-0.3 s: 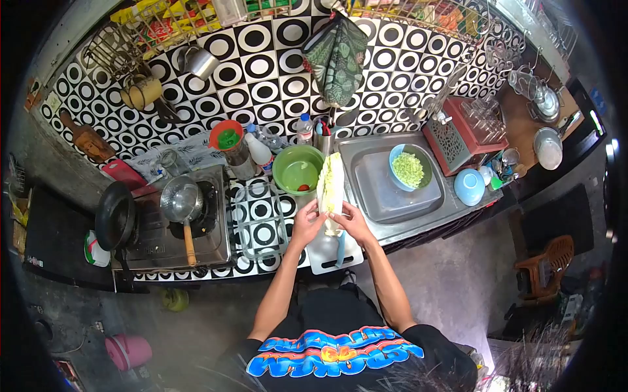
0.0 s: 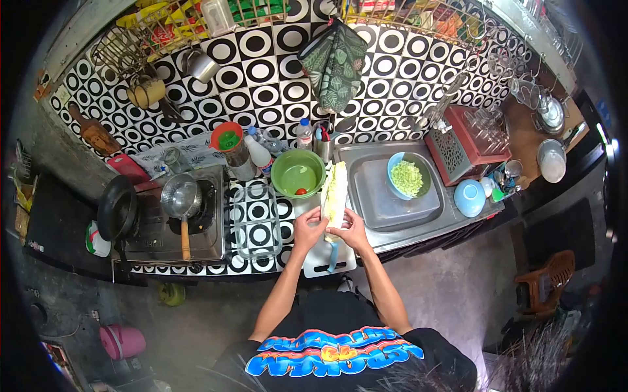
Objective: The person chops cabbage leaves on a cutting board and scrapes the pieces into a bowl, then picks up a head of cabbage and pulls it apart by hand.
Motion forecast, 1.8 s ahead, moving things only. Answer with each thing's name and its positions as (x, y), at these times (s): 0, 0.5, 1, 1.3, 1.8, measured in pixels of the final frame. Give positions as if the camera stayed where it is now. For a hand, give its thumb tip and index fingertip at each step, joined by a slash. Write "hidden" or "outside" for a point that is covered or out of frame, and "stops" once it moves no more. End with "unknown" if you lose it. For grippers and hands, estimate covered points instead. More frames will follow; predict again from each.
right hand: (327, 231)/(337, 208) (332, 227)/(340, 208) (334, 226)/(338, 209) (338, 220)/(344, 204) (334, 218)/(343, 203)

